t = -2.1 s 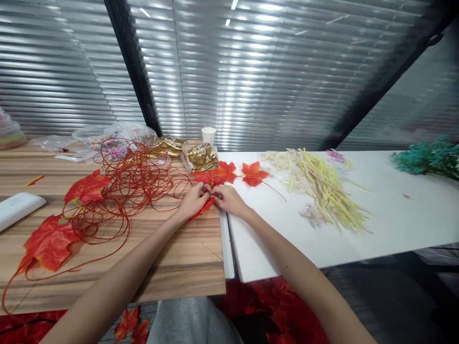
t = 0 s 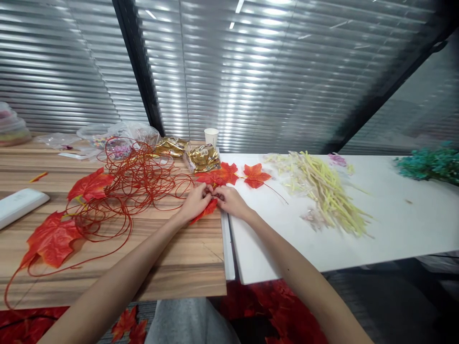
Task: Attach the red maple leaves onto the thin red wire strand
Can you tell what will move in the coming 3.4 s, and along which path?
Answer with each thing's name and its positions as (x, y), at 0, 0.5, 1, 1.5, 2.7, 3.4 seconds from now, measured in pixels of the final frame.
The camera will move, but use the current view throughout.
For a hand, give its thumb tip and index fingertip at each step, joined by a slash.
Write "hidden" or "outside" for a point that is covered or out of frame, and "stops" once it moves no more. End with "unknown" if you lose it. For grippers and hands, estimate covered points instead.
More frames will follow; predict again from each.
left hand: (210, 195)/(213, 194) (211, 195)/(213, 195) (211, 195)/(213, 195) (211, 195)/(213, 194) (211, 195)/(214, 194) (211, 186)/(205, 183)
right hand: (217, 199)/(213, 200) (218, 200)/(213, 200) (218, 199)/(213, 200) (219, 200)/(214, 200) (219, 200)/(214, 200) (217, 191)/(211, 191)

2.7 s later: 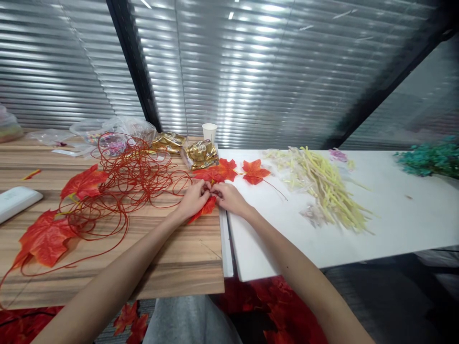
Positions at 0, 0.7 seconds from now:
left hand: (209, 192)/(212, 191) (209, 183)/(202, 180)
right hand: (217, 197)/(212, 197) (215, 188)/(209, 188)

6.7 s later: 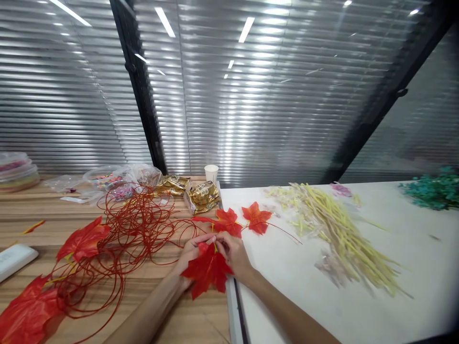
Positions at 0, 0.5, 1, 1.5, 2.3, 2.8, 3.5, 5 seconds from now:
red maple leaf: (208, 269) (200, 266) (199, 267) (211, 265) (213, 266) stops
right hand: (218, 242)/(213, 244) (219, 240)/(215, 242) (217, 238)/(215, 240) (220, 236)/(215, 236) stops

